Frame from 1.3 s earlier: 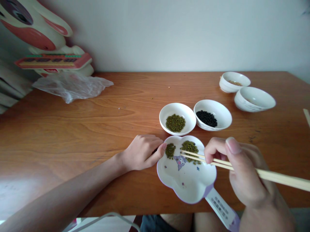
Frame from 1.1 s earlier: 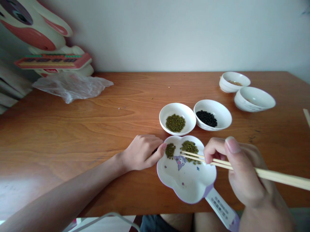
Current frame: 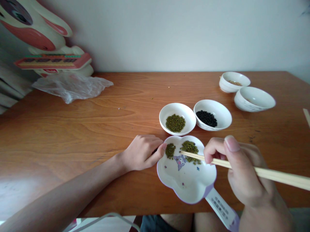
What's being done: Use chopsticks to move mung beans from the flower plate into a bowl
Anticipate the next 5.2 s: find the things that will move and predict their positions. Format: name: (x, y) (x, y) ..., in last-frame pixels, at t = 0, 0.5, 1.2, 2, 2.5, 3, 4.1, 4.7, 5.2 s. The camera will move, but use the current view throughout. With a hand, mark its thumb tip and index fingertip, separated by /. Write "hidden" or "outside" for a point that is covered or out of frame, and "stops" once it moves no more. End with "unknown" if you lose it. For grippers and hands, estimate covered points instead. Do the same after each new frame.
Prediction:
pair of wooden chopsticks: (229, 164) (228, 165) (228, 165) (231, 165) (244, 150) (295, 136) (231, 140) (219, 143) (217, 144)
right hand: (225, 141)/(213, 167) (225, 143)/(212, 168) (227, 141)/(212, 167) (237, 142)/(214, 169) outside/(235, 148) outside/(250, 145) (225, 117)/(213, 146) (208, 124)/(207, 150) (206, 124)/(202, 148)

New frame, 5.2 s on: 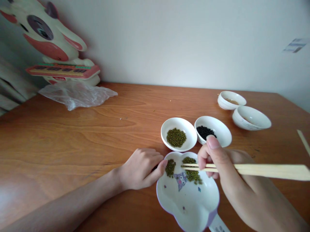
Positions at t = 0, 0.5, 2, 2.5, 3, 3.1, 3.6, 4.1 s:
pair of wooden chopsticks: (221, 168) (221, 172) (235, 179) (246, 173) (221, 174) (218, 172) (225, 170) (222, 169)
right hand: (209, 146)/(205, 170) (206, 148)/(209, 178) (234, 149)/(218, 181) (252, 139)/(219, 171) (200, 148)/(201, 176) (197, 147)/(198, 175) (204, 146)/(205, 174) (202, 145)/(204, 174)

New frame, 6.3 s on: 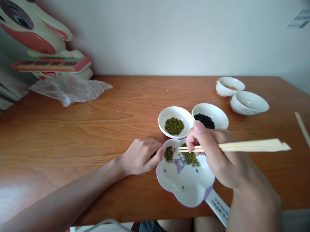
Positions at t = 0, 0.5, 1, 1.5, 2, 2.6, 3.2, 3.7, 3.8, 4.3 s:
pair of wooden chopsticks: (211, 148) (222, 151) (243, 146) (232, 155) (220, 152) (217, 150) (224, 152) (217, 150) stops
right hand: (195, 126)/(195, 154) (218, 122)/(204, 156) (251, 112)/(217, 147) (219, 129)/(211, 160) (201, 131)/(202, 157) (198, 131)/(200, 157) (207, 129)/(204, 158) (200, 130)/(200, 157) (199, 129)/(200, 156) (197, 131)/(200, 157)

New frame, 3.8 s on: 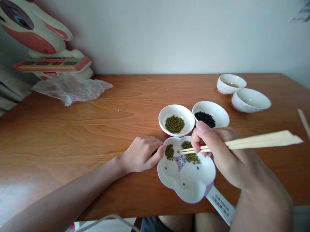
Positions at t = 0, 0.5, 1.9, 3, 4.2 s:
pair of wooden chopsticks: (217, 146) (216, 147) (214, 147) (243, 137) (215, 151)
right hand: (199, 126)/(200, 154) (197, 128)/(200, 154) (194, 127)/(198, 153) (297, 104)/(227, 140) (192, 131)/(198, 159)

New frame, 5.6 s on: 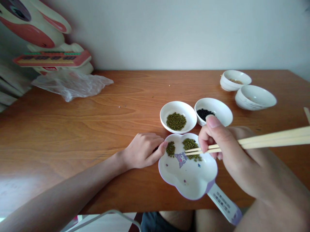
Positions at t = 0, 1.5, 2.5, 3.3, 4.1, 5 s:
pair of wooden chopsticks: (228, 146) (223, 144) (251, 132) (214, 143) (215, 144) (224, 144)
right hand: (210, 121)/(210, 154) (204, 120)/(203, 150) outside/(236, 131) (194, 120)/(196, 151) (195, 121)/(196, 151) (211, 116)/(203, 151)

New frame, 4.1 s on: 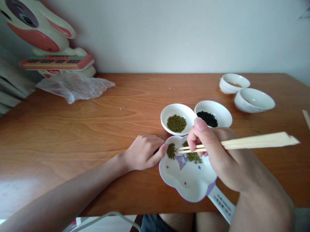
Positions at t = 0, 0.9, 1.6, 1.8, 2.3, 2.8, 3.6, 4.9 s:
pair of wooden chopsticks: (215, 146) (223, 146) (227, 146) (217, 146) (213, 147) (230, 146) (224, 147) (212, 145)
right hand: (195, 124)/(196, 153) (210, 119)/(203, 152) (224, 115)/(208, 152) (200, 125)/(199, 156) (195, 125)/(195, 153) (219, 117)/(207, 154) (212, 122)/(208, 157) (195, 123)/(195, 153)

